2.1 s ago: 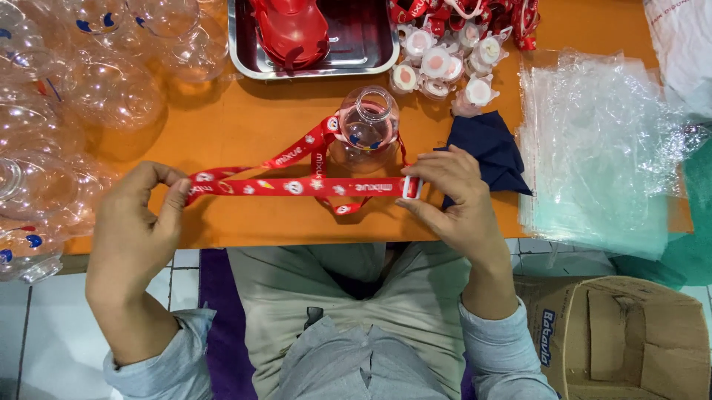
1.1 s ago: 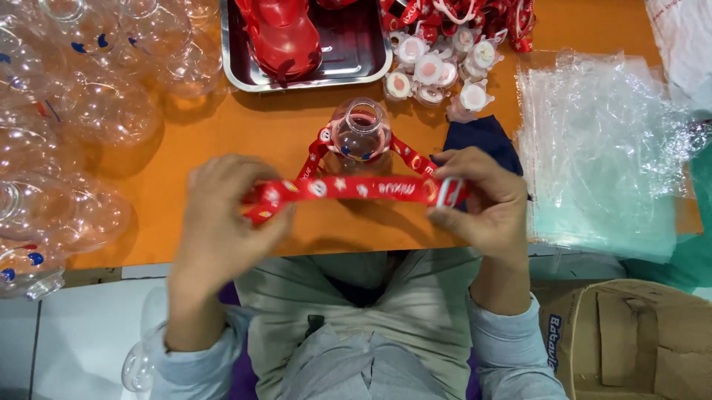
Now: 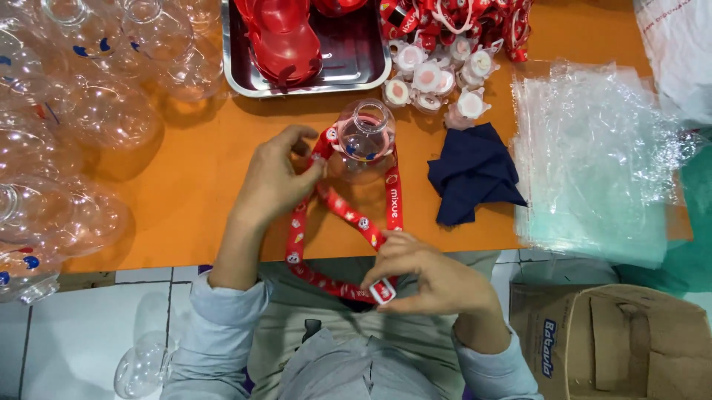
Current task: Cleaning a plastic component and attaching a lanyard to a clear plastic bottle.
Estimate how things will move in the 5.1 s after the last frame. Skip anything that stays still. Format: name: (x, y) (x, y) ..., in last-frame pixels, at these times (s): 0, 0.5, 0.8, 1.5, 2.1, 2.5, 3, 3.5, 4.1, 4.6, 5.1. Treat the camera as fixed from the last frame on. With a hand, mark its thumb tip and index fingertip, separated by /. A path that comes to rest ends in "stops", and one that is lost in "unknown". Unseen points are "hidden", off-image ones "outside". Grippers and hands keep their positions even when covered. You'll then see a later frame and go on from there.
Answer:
clear plastic bottle with pink collar: (365, 138) (365, 138) (347, 135) (365, 111) (369, 119) (369, 119) (374, 113) (365, 111) (381, 119) stops
red printed lanyard: (343, 217) (324, 193) (318, 191) (239, 155) (292, 178) (298, 177) (335, 185) (365, 176) (363, 166) (362, 176) (358, 180)
left hand: (323, 164)/(315, 137) (293, 120)/(303, 116) (300, 108)/(305, 101) (90, 182)/(120, 132) (259, 202)/(246, 164) (259, 195)/(209, 155) (330, 128)/(334, 91) (275, 123)/(269, 113) (352, 189)/(349, 184) (420, 234)/(414, 233) (385, 226)/(380, 232)
right hand: (372, 310)/(359, 286) (374, 200)/(374, 180) (357, 175)/(408, 108) (357, 116)/(369, 53) (352, 178)/(362, 153) (369, 153)/(389, 144) (421, 149)/(412, 151) (490, 129)/(474, 124) (484, 140)/(476, 127) (481, 137)/(480, 117) (471, 132)/(473, 113)

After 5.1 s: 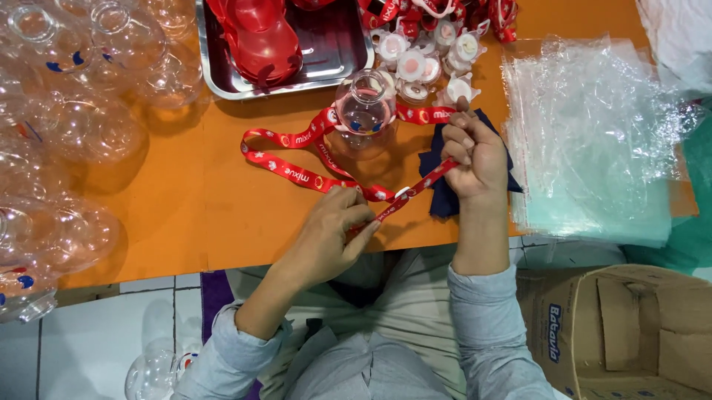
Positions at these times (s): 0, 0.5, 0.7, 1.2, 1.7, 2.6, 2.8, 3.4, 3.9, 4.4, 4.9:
red printed lanyard: (347, 178) (339, 174) (338, 177) (346, 180) (346, 178) (378, 183) (381, 180) (347, 196) (337, 198) stops
left hand: (376, 223)/(371, 229) (379, 215)/(378, 215) (374, 215)/(372, 213) (352, 188)/(359, 195) (390, 217)/(376, 194) (332, 223)/(330, 211) (297, 216)/(280, 177) (318, 147)/(316, 129) (322, 117)/(332, 103) (356, 145)/(339, 92) (350, 147)/(341, 91)
right hand: (460, 120)/(460, 100) (404, 192)/(389, 178) (399, 201)/(395, 202) (417, 187)/(409, 188) (414, 187)/(406, 185) (495, 169)/(485, 166) (508, 179)/(501, 174) (368, 215)/(369, 210) (329, 186)/(330, 184) (325, 215)/(331, 212) (320, 241)/(325, 243)

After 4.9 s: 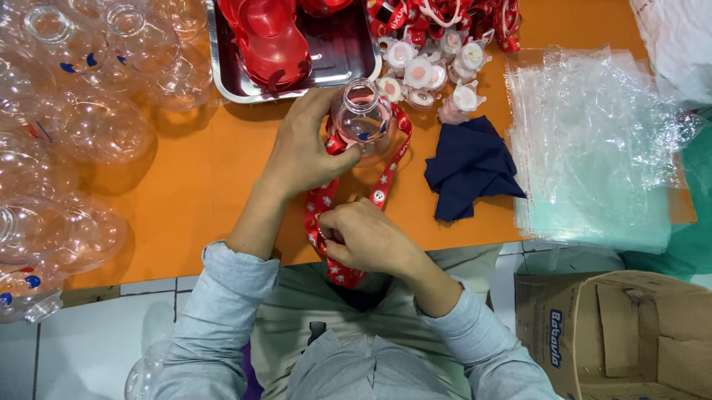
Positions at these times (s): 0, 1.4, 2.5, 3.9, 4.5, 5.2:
red printed lanyard: (345, 198) (400, 168) (329, 133) (336, 160) (334, 168) (331, 167)
left hand: (359, 150)/(351, 95) (338, 199)/(342, 182) (251, 165)/(243, 149) (347, 186)/(346, 185) (341, 195)/(340, 212) (496, 211)/(505, 194)
right hand: (327, 243)/(331, 245) (507, 166)/(526, 157) (437, 153)/(436, 146) (361, 188)/(372, 156) (366, 187)/(362, 183) (539, 179)/(550, 177)

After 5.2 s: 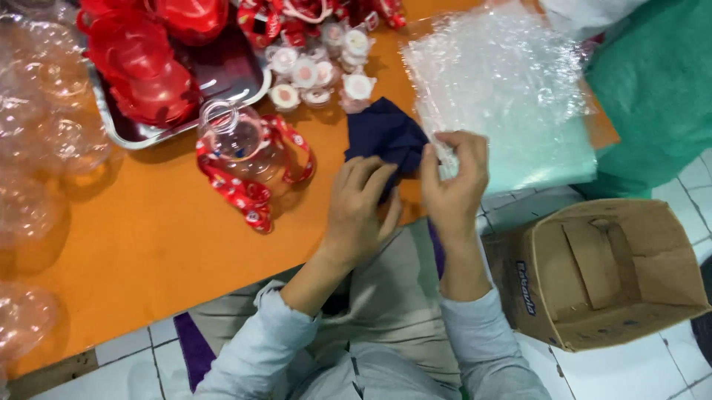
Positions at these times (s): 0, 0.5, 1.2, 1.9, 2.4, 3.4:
clear plastic bag: (501, 98) (501, 98) (496, 84) (488, 89) (372, 166) (178, 282)
left hand: (395, 187)/(397, 168) (424, 177)/(411, 157) (420, 176)/(413, 164) (423, 176)/(415, 166) (329, 210)/(345, 182) (127, 354)/(148, 326)
right hand: (429, 145)/(437, 140) (456, 136)/(475, 126) (504, 137)/(506, 127) (532, 141)/(530, 127) (346, 240)/(333, 208) (153, 338)/(103, 346)

